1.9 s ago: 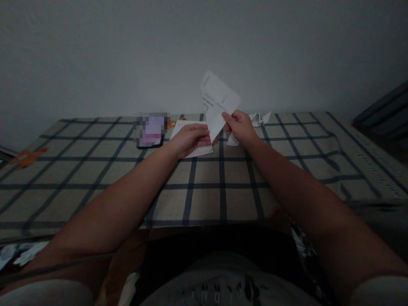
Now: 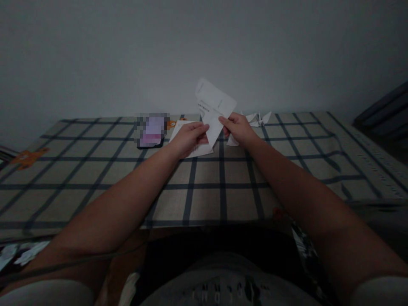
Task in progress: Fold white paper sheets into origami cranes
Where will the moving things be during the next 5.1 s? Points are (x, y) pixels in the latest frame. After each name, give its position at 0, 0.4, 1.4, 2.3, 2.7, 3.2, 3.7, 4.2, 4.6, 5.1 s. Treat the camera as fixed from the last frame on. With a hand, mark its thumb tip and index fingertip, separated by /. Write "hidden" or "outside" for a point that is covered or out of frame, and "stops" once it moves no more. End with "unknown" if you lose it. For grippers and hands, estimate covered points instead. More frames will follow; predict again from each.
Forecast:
folded white printed paper sheet: (215, 109) (214, 110) (211, 111) (207, 123) (206, 123) (206, 123) (206, 122) (203, 109) (206, 105) (208, 110)
left hand: (210, 125)/(212, 128) (211, 128)/(212, 126) (204, 118)/(205, 122) (202, 114)/(198, 119) (196, 111)/(189, 120) (189, 105)/(184, 118) (201, 116)/(195, 122) (192, 104)/(184, 116) (193, 104)/(188, 106) (199, 111)/(192, 115)
right hand: (214, 115)/(224, 126) (215, 116)/(224, 127) (212, 120)/(221, 131) (211, 129)/(217, 135) (211, 128)/(218, 135) (211, 129)/(217, 135) (211, 126)/(219, 135) (215, 105)/(215, 116) (223, 99)/(218, 104) (220, 106)/(219, 110)

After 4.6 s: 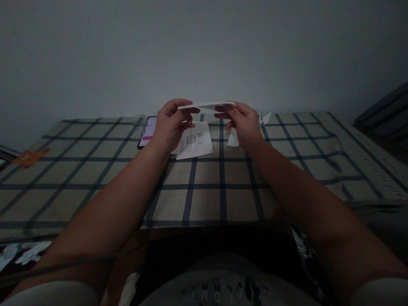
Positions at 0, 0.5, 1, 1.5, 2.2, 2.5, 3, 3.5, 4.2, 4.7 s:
folded white printed paper sheet: (207, 105) (208, 111) (208, 105) (212, 103) (211, 108) (209, 111) (207, 111) (207, 114) (207, 115) (207, 118)
left hand: (193, 104)/(188, 106) (199, 112)/(192, 115) (197, 106)/(189, 116) (196, 111)/(191, 115) (202, 121)/(196, 118) (207, 129)/(205, 124) (208, 131)/(203, 127) (210, 133)/(207, 129) (212, 135)/(212, 131) (212, 136)/(212, 135)
right hand: (223, 99)/(219, 105) (221, 106)/(220, 110) (218, 108)/(220, 111) (224, 104)/(225, 107) (217, 114)/(221, 117) (218, 116)/(224, 112) (218, 112)/(220, 107) (214, 114)/(219, 122) stops

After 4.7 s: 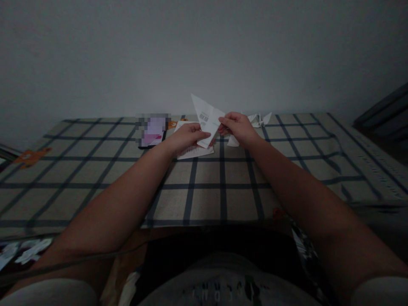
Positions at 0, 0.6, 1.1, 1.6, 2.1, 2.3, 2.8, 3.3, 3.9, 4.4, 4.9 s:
folded white printed paper sheet: (207, 118) (204, 120) (203, 123) (204, 123) (204, 126) (203, 124) (203, 124) (200, 121) (197, 118) (193, 115) (192, 114)
left hand: (213, 136)/(212, 135) (212, 135)/(210, 134) (212, 132)/(210, 130) (212, 133)/(210, 134) (212, 135)/(209, 135) (211, 133)/(207, 132) (212, 133)/(208, 131) (212, 131)/(208, 126) (210, 126)/(205, 120) (208, 124)/(203, 120) (207, 122)/(202, 118)
right hand: (215, 117)/(222, 123) (214, 120)/(219, 125) (212, 123)/(218, 127) (215, 116)/(219, 125) (211, 122)/(217, 128) (210, 126)/(214, 129) (210, 126)/(215, 129) (211, 128)/(215, 131) stops

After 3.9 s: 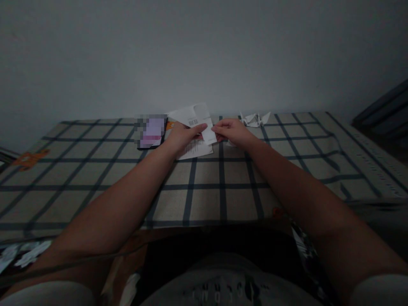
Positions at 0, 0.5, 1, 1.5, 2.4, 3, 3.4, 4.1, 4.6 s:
folded white printed paper sheet: (196, 118) (191, 115) (191, 114) (190, 112) (198, 119) (202, 124) (203, 126) (205, 129) (203, 123)
left hand: (209, 126)/(204, 121) (207, 124)/(202, 120) (206, 123)/(201, 118) (204, 121)/(199, 117) (205, 123)/(201, 120) (208, 129)/(205, 125) (209, 129)/(207, 127) (210, 132)/(208, 130) (208, 127)/(205, 127)
right hand: (210, 129)/(213, 132) (209, 128)/(210, 131) (209, 127)/(211, 132) (209, 129)/(213, 137) (209, 130)/(217, 135) (210, 125)/(216, 135) (211, 126)/(217, 134) (212, 119)/(217, 132) (210, 127)/(216, 133)

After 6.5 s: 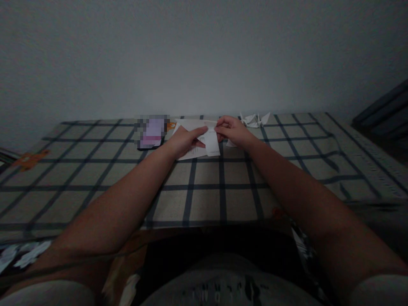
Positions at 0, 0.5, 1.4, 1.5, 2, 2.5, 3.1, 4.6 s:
folded white printed paper sheet: (206, 131) (206, 131) (202, 122) (200, 121) (199, 121) (196, 117) (193, 115) (201, 124)
left hand: (209, 130)/(207, 127) (210, 134)/(208, 127) (208, 131)/(206, 130) (206, 129)/(205, 129) (208, 130)/(206, 133) (206, 130)/(206, 130) (195, 112)/(197, 121) (187, 104)/(203, 120)
right hand: (212, 130)/(216, 127) (214, 126)/(217, 124) (213, 127)/(212, 125) (212, 130)/(211, 126) (212, 131)/(215, 127) (212, 130)/(213, 127) (212, 124)/(212, 120) (220, 119)/(218, 119)

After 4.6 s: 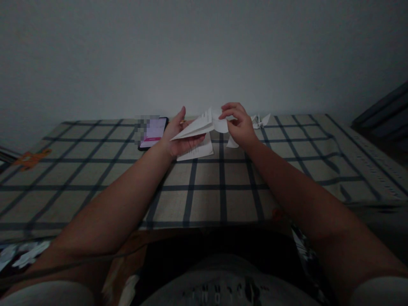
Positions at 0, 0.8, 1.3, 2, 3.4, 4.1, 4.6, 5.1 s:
folded white printed paper sheet: (202, 125) (208, 153) (204, 154) (206, 158) (204, 160) (205, 158) stops
left hand: (188, 105)/(204, 121) (213, 140)/(213, 139) (209, 132)/(209, 135) (210, 136)/(207, 138) (207, 137)/(206, 140) (207, 134)/(205, 137) stops
right hand: (220, 120)/(219, 120) (210, 129)/(211, 131) (211, 133)/(212, 133) (209, 134)/(210, 137) (210, 137)/(211, 141) (209, 136)/(210, 136) stops

